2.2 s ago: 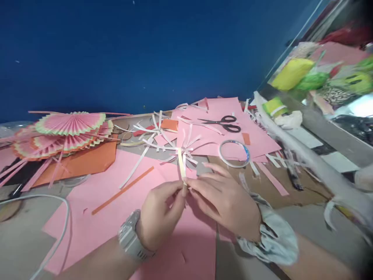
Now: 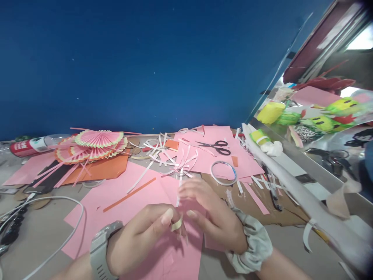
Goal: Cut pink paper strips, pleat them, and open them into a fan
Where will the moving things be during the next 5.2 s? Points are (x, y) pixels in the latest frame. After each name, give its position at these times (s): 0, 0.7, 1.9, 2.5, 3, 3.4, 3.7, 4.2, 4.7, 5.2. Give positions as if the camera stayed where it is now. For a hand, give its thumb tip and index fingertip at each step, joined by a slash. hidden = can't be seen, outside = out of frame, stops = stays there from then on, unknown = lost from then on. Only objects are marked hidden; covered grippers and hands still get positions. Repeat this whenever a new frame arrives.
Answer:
pink paper sheet with orange border: (154, 232) (156, 235) (165, 251) (140, 249) (133, 244) stops
pale yellow paper strip: (177, 224) (191, 200) (167, 222) (155, 222) (158, 220) (157, 220) (156, 220) (156, 220) (154, 220) (152, 225)
left hand: (170, 208)/(183, 234) (151, 273)/(159, 226) outside/(153, 236) (130, 260)/(150, 235) outside/(148, 228) (134, 279)/(147, 228) (134, 278)/(146, 225) outside/(145, 225) outside/(148, 221) (129, 268)/(142, 232)
right hand: (188, 213)/(183, 201) (197, 195)/(202, 202) (169, 218)/(172, 224) (154, 219)/(161, 223) (157, 218)/(162, 224) (157, 218)/(162, 222) (157, 217)/(163, 223) (158, 218)/(164, 223) (157, 215)/(164, 222) (155, 218)/(164, 224)

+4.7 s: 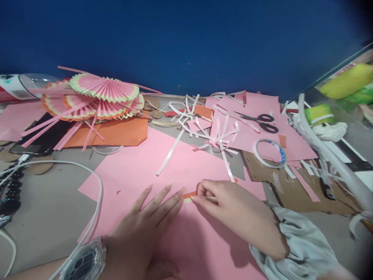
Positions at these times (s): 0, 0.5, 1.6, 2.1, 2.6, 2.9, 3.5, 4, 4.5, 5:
pale yellow paper strip: (192, 199) (191, 204) (191, 204) (191, 205) (189, 209) (193, 205) (192, 203) stops
left hand: (183, 266)/(184, 200) (169, 247)/(178, 210) (179, 268)/(183, 211) (174, 263)/(185, 211) (173, 270)/(186, 214) (178, 276)/(186, 211) (182, 276)/(180, 209) (181, 277)/(181, 209) (181, 278)/(180, 208) (185, 273)/(189, 205)
right hand: (197, 195)/(207, 203) (197, 199)/(209, 206) (203, 201)/(208, 209) (204, 205)/(211, 215) (198, 206)/(211, 217) (200, 199)/(210, 209) (198, 198)/(207, 207) (199, 196)/(205, 205) (199, 197)/(205, 205) (201, 195)/(209, 206)

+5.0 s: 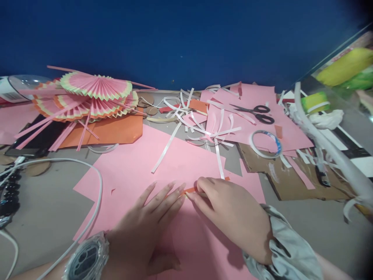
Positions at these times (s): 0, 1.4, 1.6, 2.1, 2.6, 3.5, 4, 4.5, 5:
pink paper sheet with orange border: (191, 236) (201, 233) stops
pale yellow paper strip: (190, 194) (197, 193) (196, 193) (202, 192) (200, 192) (200, 192) (201, 192) (198, 190) (198, 190)
left hand: (183, 261)/(186, 198) (169, 247)/(182, 201) (174, 247)/(182, 200) (201, 247)/(204, 197) (201, 248)/(200, 193) (200, 247)/(201, 191) (205, 249)/(201, 191) (202, 249)/(193, 194) (206, 247)/(203, 190)
right hand: (197, 188)/(205, 198) (214, 187)/(226, 197) (213, 186)/(222, 194) (213, 185)/(220, 195) (212, 185)/(215, 192) (213, 186)/(215, 192) (212, 186)/(215, 193) (216, 183)/(222, 190) (213, 182)/(218, 190)

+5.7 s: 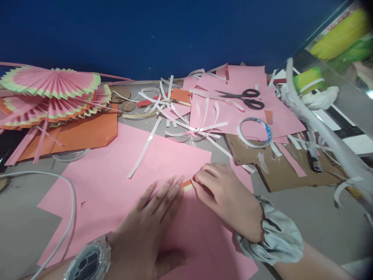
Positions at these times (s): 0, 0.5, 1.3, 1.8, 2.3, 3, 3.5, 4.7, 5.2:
pink paper sheet with orange border: (189, 233) (189, 233) (189, 233) (189, 233) (189, 233) (189, 233) (189, 233) (189, 236) (183, 244)
pale yellow paper strip: (181, 191) (182, 190) (182, 190) (181, 191) (181, 191) (182, 191) (182, 190) (180, 196) (176, 207)
right hand: (196, 181)/(198, 187) (202, 180)/(206, 185) (207, 174)/(209, 180) (203, 177)/(206, 180) (202, 176)/(209, 182) (201, 175)/(209, 181) (205, 170)/(208, 171) (195, 182)/(202, 181) (183, 204)/(187, 206)

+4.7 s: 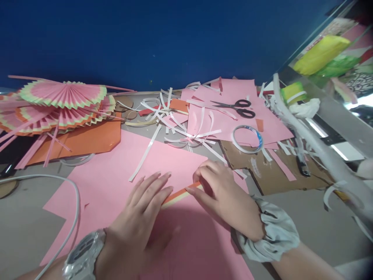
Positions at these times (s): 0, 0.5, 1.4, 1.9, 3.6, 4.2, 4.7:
pink paper sheet with orange border: (186, 237) (181, 246) (185, 251) (182, 249) (194, 203) (182, 214) (170, 208)
pale yellow paper strip: (178, 198) (174, 209) (175, 204) (173, 202) (182, 165) (171, 181) (171, 167)
left hand: (172, 221)/(176, 189) (170, 209)/(168, 217) (167, 208)/(170, 209) (165, 209)/(171, 217) (186, 262)/(183, 257) (184, 265)/(193, 259) unknown
right hand: (192, 185)/(198, 184) (181, 205)/(184, 207) (193, 193)/(194, 191) (185, 193)/(192, 205) (209, 152)/(206, 152) (196, 163)/(193, 157) (160, 225)/(146, 186)

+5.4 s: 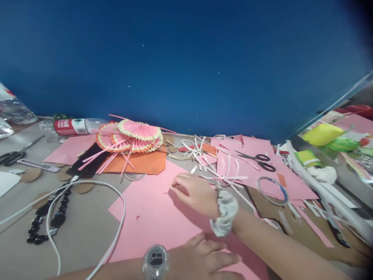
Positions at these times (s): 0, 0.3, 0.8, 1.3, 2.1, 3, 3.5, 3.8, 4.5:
pink paper sheet with orange border: (205, 232) (205, 232) (205, 232) (205, 232) (205, 232) (212, 234) (216, 229) (214, 232) (197, 226)
pale yellow paper strip: (200, 196) (198, 194) (198, 194) (198, 194) (198, 194) (169, 207) (171, 207) (164, 210) hidden
pale yellow paper strip: (182, 180) (204, 204) (222, 215) (245, 213) hidden hidden hidden hidden hidden
white tape backing strip: hidden hidden hidden (277, 208) (193, 176) (183, 175) hidden hidden hidden
left hand: outside/(239, 275) (222, 263)/(225, 242) (215, 236)/(220, 236) (207, 223)/(209, 223) (207, 245)/(219, 241) (211, 253)/(210, 268) (214, 254)/(214, 268) (214, 252)/(215, 266) (213, 251)/(215, 265)
right hand: (175, 188)/(173, 192) (203, 185)/(208, 189) (237, 195)/(240, 196) (277, 199)/(274, 201) (220, 187)/(223, 172) (206, 225)/(190, 213) (217, 232)/(199, 212) (203, 245)/(199, 206) (222, 260)/(200, 222)

